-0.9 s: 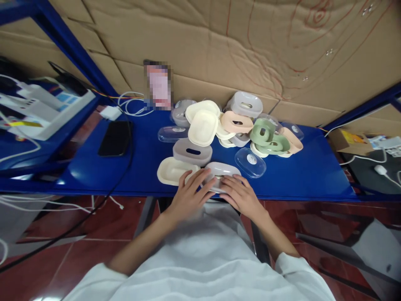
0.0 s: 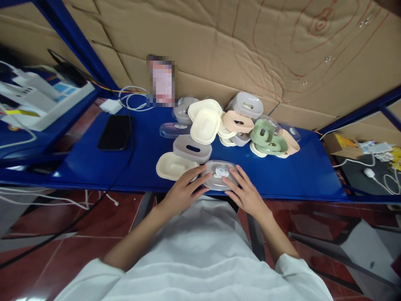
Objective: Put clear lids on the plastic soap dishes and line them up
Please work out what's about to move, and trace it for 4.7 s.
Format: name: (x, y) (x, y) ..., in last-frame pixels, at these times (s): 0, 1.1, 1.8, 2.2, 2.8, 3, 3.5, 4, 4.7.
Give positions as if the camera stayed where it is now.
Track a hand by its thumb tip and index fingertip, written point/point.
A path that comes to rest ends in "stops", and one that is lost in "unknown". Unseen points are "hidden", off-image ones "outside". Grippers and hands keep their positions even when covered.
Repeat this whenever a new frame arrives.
purple slotted soap dish: (219, 176) (219, 175) (287, 168) stops
clear lid with sticker: (220, 173) (220, 173) (288, 166) stops
cream oval base: (174, 166) (174, 166) (206, 175) (201, 183) hidden hidden hidden hidden hidden
purple slotted soap dish: (192, 149) (192, 149) (198, 151) (203, 167) (185, 175) (174, 168) (171, 166) stops
clear lid with sticker: (174, 130) (174, 130) (174, 130) (174, 130) (174, 130) (174, 130) (174, 130) (168, 132) (168, 162)
cream oval base: (205, 126) (205, 126) (205, 126) (205, 126) (195, 145) (215, 157) (226, 164) stops
cream oval base: (204, 108) (204, 108) (204, 108) (204, 108) (204, 108) (204, 108) (196, 137) (197, 140) (197, 140)
left hand: (206, 188)/(213, 176) (206, 188)/(211, 176) (201, 189)/(208, 184) (198, 186)/(200, 174) (174, 188)/(179, 183) (165, 182)/(169, 176) (164, 180)/(166, 174) (163, 182)/(165, 172) (165, 179)/(158, 164)
right hand: (228, 192)/(221, 179) (228, 191)/(223, 181) (219, 171)/(210, 160) (208, 185)/(201, 177) (202, 160)/(199, 155) (219, 174)/(222, 168) (197, 154)/(190, 147) (180, 141)/(170, 129) (192, 175)/(171, 171)

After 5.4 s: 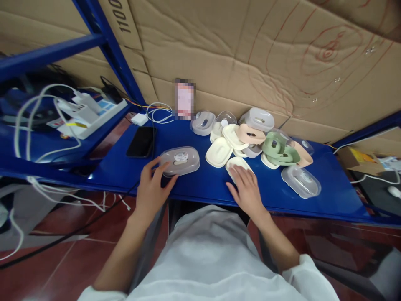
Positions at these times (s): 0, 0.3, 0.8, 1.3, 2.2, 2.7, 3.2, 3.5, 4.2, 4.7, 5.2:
purple slotted soap dish: (179, 161) (180, 155) (180, 155) (180, 155) (180, 155) (180, 155) (180, 155) (180, 155) (180, 155) (190, 168) (223, 191)
clear lid with sticker: (180, 159) (180, 152) (180, 152) (180, 152) (180, 152) (180, 152) (180, 152) (180, 152) (180, 152) (190, 165) (224, 188)
cream oval base: (238, 170) (230, 178) (218, 179) hidden hidden hidden hidden hidden hidden hidden hidden
peach slotted soap dish: (251, 135) (251, 135) (239, 158) (215, 176) (215, 180) (213, 179) (215, 183) (215, 184) (228, 186) (348, 192) (330, 180)
clear lid with sticker: hidden hidden hidden hidden (236, 163) (214, 177) (215, 181) (215, 182) (229, 184) (350, 190) (332, 177)
left hand: (175, 175)/(170, 161) (215, 194)/(225, 184) (211, 190)/(211, 170) (205, 191)/(211, 180) (207, 192)/(209, 170) (207, 193)/(209, 178) (207, 195)/(210, 174) (208, 194)/(210, 173) (200, 186)/(200, 166) (186, 181)/(185, 168) (215, 206)/(216, 190)
right hand: (227, 183)/(226, 169) (240, 187)/(232, 176) (237, 171)/(231, 162) (217, 195)/(208, 187) (252, 153)/(245, 155) (218, 196)/(213, 176) (216, 199)/(213, 177) (216, 198)/(214, 178) (229, 200)/(227, 180) (329, 195)/(358, 191) (251, 221)/(269, 188)

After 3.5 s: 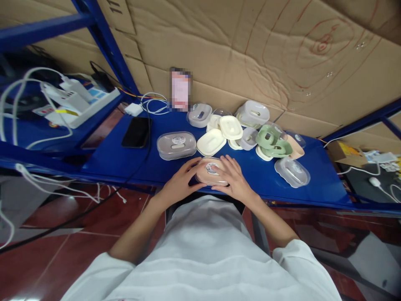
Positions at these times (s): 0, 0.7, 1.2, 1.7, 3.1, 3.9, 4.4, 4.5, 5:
purple slotted soap dish: (177, 145) (177, 145) (187, 158) (219, 180) (336, 177) stops
clear lid with sticker: (177, 143) (177, 143) (187, 156) (220, 177) (337, 175) stops
peach slotted soap dish: (212, 172) (224, 173) (334, 180) (316, 166) stops
clear lid with sticker: (212, 170) (225, 170) (336, 179) (318, 163) stops
cream oval base: (211, 142) (211, 142) (211, 142) (211, 142) (214, 161) (193, 150) (197, 170) (200, 176) hidden
purple slotted soap dish: (248, 138) (248, 138) (248, 138) (248, 138) (248, 138) (247, 137) (206, 158) (202, 164) (198, 161)
left hand: (204, 183)/(207, 164) (197, 175)/(197, 156) (183, 171)/(182, 159) (211, 194)/(212, 179) (202, 173)/(204, 171) (191, 162)/(191, 159) (187, 177)/(187, 161) (188, 177)/(193, 164) (190, 175)/(191, 163)
right hand: (212, 188)/(210, 168) (225, 189)/(223, 170) (317, 184)/(343, 180) (246, 207)/(263, 176) (233, 150)/(235, 135) (240, 149)/(242, 140) (225, 171)/(215, 169) (222, 170)/(211, 169) (210, 174)/(203, 166)

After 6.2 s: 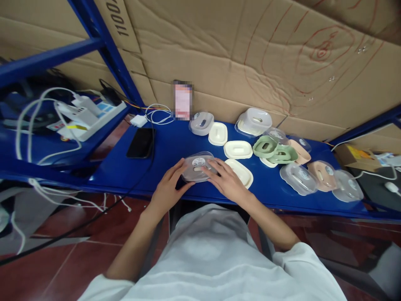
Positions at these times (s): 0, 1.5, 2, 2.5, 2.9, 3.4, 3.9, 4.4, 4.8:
purple slotted soap dish: (200, 168) (173, 153) stops
clear lid with sticker: (200, 165) (173, 150) stops
cream oval base: (241, 172) (221, 180) (219, 179) (219, 189) hidden hidden hidden hidden hidden
green slotted soap dish: (265, 146) (248, 161) (212, 152) (218, 175) (219, 177) (214, 178) (214, 177) stops
clear lid with sticker: (201, 121) (201, 121) (201, 121) (201, 121) (201, 121) (200, 122) (214, 171) stops
left hand: (193, 182)/(189, 164) (210, 190)/(217, 177) (211, 190)/(217, 175) (211, 190)/(217, 177) (212, 190)/(216, 182) (211, 191)/(211, 184) (208, 188)/(213, 173) (208, 186)/(214, 171) (208, 186)/(214, 170)
right hand: (210, 179)/(200, 168) (266, 163)/(266, 156) (223, 177)/(223, 159) (231, 190)/(222, 183) (232, 166)/(225, 160) (198, 129)/(198, 118) (229, 190)/(221, 180) (219, 188)/(215, 172) (219, 186)/(214, 171)

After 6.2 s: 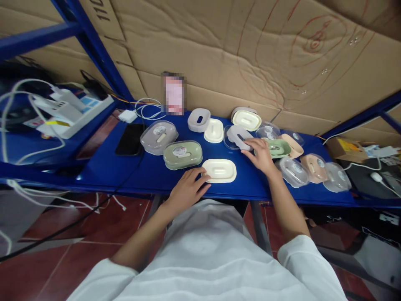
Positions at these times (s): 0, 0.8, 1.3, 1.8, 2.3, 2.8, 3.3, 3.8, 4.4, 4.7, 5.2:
purple slotted soap dish: (240, 137) (218, 171) (215, 173) (216, 173) (213, 173) (231, 157) (244, 137) stops
clear lid with sticker: (231, 140) (252, 152) (222, 145) (244, 159) (214, 170) (231, 154) (245, 135) stops
cream oval base: (214, 130) (214, 130) (214, 130) (214, 130) (214, 130) (214, 130) (222, 157) (224, 186) (215, 166) (213, 162) (220, 172)
purple slotted soap dish: (199, 120) (199, 120) (199, 120) (199, 120) (199, 120) (199, 120) (199, 120) (202, 132) (247, 168) (246, 168) (251, 158)
left hand: (208, 185)/(210, 178) (208, 186)/(213, 181) (208, 186)/(214, 181) (208, 186)/(214, 179) (207, 185)/(214, 174) (203, 182)/(213, 169) (205, 183)/(214, 169) (214, 197)/(214, 189) (206, 178)/(211, 173) (208, 175)/(210, 171) (207, 185)/(213, 179)
right hand: (241, 151)/(242, 143) (263, 148)/(255, 145) (223, 188)/(217, 175) (238, 165)/(245, 151) (215, 190)/(213, 169) (235, 169)/(236, 152) (217, 142)/(218, 139) (203, 144)/(205, 139) (254, 184)/(248, 175) (250, 175)/(248, 162) (250, 171)/(247, 163)

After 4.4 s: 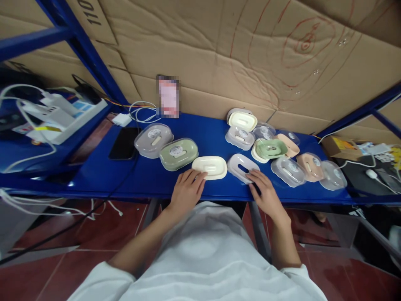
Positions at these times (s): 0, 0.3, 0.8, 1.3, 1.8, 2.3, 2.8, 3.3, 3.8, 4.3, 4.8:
cream oval base: (209, 167) (207, 163) (213, 175) hidden hidden hidden hidden hidden hidden hidden hidden
purple slotted soap dish: (243, 168) (241, 169) (246, 159) (215, 175) (214, 175) (213, 175) (214, 175) (213, 174) (226, 167) (207, 123) (207, 123)
clear lid with sticker: (264, 132) (264, 132) (264, 132) (264, 132) (240, 155) (214, 172) (215, 171) (214, 170) (226, 164) (207, 120) (207, 120)
green slotted soap dish: (271, 149) (271, 149) (271, 149) (271, 149) (271, 149) (271, 149) (271, 149) (271, 149) (271, 149) (271, 149) (233, 162)
left hand: (203, 180)/(207, 175) (204, 177)/(207, 173) (203, 187)/(210, 181) (207, 189)/(213, 179) (205, 188)/(209, 169) (204, 188)/(203, 177) (204, 186)/(208, 175) (204, 185)/(205, 174) (190, 172)/(184, 162) (187, 171)/(184, 161) (202, 187)/(204, 171)
right hand: (251, 185)/(245, 175) (247, 176)/(245, 163) (247, 171)/(243, 164) (247, 162)/(244, 152) (251, 162)/(248, 150) (220, 190)/(212, 176) (222, 189)/(215, 176) (223, 187)/(215, 175) (227, 181)/(228, 173) (227, 177)/(225, 168) (244, 172)/(244, 166)

